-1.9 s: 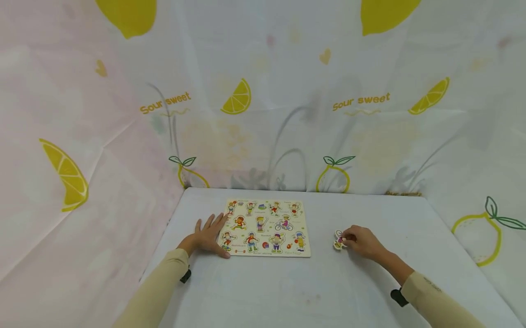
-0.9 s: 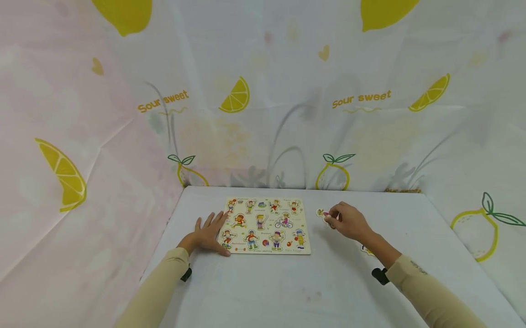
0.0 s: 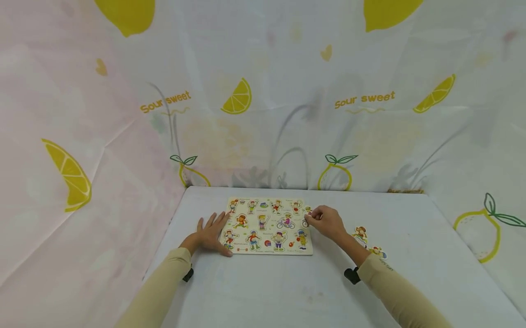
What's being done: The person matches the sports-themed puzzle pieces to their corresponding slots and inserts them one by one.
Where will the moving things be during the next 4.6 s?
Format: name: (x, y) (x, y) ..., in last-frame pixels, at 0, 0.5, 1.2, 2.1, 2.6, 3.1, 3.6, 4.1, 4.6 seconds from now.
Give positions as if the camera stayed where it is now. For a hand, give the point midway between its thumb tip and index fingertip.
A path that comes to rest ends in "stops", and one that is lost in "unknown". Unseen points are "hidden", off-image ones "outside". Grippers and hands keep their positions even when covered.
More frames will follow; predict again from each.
cyclist puzzle piece: (307, 217) (288, 223) stops
right hand: (305, 220) (290, 224) (283, 226) (281, 227) (280, 225) (279, 224) (282, 216) unknown

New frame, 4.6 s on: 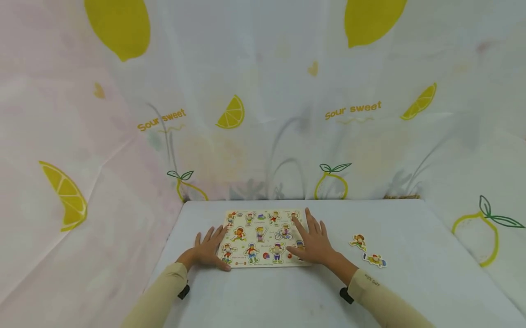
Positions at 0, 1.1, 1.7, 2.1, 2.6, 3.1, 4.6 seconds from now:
right hand: (286, 233) (298, 236) (301, 237) (306, 236) (316, 238) (331, 239) (354, 242)

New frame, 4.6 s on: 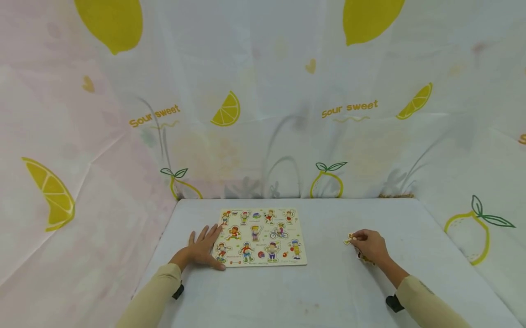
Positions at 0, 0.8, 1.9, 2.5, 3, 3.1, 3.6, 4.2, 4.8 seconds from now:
running child puzzle piece: (352, 240) (336, 227) (302, 217) (267, 221) (234, 232) stops
right hand: (349, 241) (334, 226) (297, 219) (259, 222) (233, 232) (231, 232) (227, 234) (219, 221) unknown

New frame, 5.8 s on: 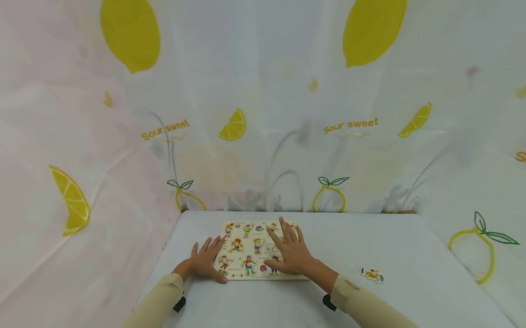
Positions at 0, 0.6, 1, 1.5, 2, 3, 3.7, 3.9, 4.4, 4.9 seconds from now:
basketball player puzzle piece: (372, 275) (372, 275) (372, 275) (372, 275) (372, 274) (370, 272) (347, 242) (334, 241) (301, 261) hidden
right hand: (262, 246) (279, 251) (291, 251) (301, 255) (328, 262) (367, 273) (345, 243) (329, 242) (299, 258) unknown

